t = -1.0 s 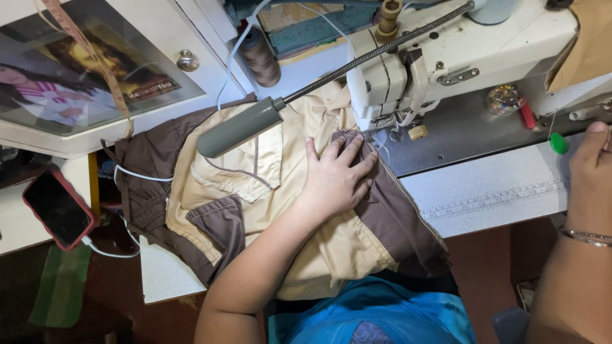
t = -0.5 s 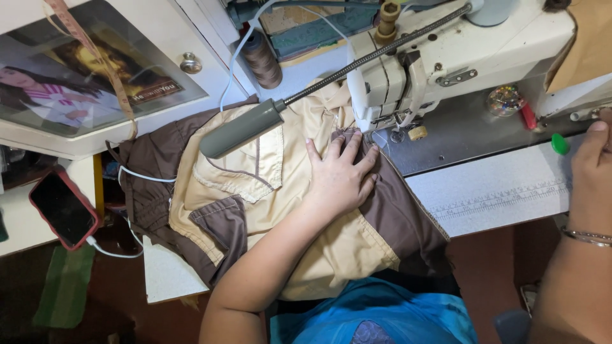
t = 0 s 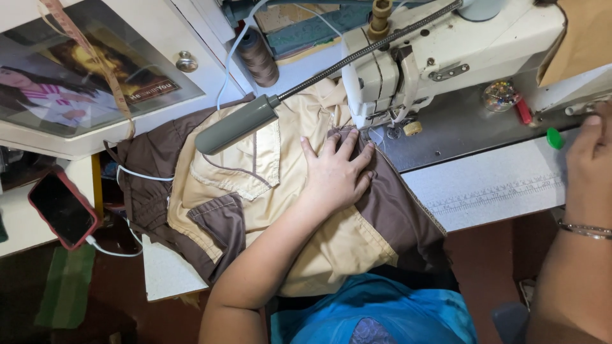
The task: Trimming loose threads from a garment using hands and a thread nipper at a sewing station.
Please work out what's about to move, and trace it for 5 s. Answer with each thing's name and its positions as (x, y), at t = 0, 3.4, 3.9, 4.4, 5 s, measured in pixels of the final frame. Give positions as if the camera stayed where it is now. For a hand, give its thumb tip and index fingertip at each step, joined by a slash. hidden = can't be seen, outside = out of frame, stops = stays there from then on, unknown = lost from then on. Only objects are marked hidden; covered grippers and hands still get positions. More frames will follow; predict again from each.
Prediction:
beige and brown garment: (282, 203) (295, 215) (287, 214) stops
red thread nipper: hidden outside hidden hidden (367, 162)
left hand: (372, 174)/(372, 144) (345, 176)/(342, 167) (345, 164)/(349, 165) (341, 164)/(364, 144) (355, 165)/(371, 144)

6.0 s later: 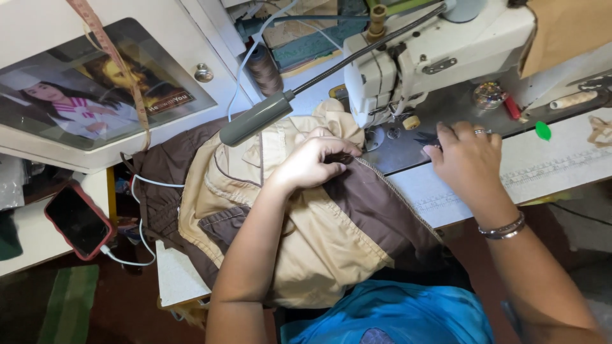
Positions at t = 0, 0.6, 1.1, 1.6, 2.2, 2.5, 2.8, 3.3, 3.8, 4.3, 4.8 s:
beige and brown garment: (285, 210) (303, 221) (304, 222) (292, 217) (274, 222) (274, 230) (272, 235) (273, 238) (269, 235) stops
red thread nipper: (432, 140) (447, 147) stops
left hand: (341, 169)/(357, 155) (408, 200)/(434, 183) (368, 184)/(374, 182) (332, 134)/(324, 131) (239, 213)/(237, 215) (274, 254)/(238, 228) (317, 232)/(281, 218) (290, 226)/(268, 181) (258, 232)/(256, 220) (364, 207)/(360, 173) (378, 113)/(383, 101)
right hand: (428, 150)/(442, 128) (430, 180)/(427, 177) outside/(609, 125) (572, 153)/(562, 131) (387, 207)/(381, 201) (388, 233)/(376, 228) (380, 246)/(369, 248) (386, 160)/(379, 150) (373, 134)/(373, 131) (370, 131)/(369, 128) (380, 129)/(381, 139)

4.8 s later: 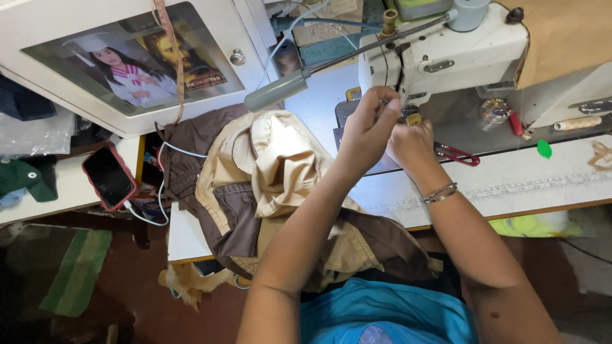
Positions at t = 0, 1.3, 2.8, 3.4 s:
beige and brown garment: (277, 201) (271, 203) (275, 188) (278, 186)
red thread nipper: (454, 154) (454, 154) (454, 154) (445, 140)
left hand: (392, 103)/(398, 94) (330, 245)/(306, 188) (227, 126)/(220, 112) (295, 141)/(304, 128)
right hand: (395, 130)/(394, 141) (319, 211)/(309, 177) (352, 181)/(356, 152) (457, 150)/(454, 138)

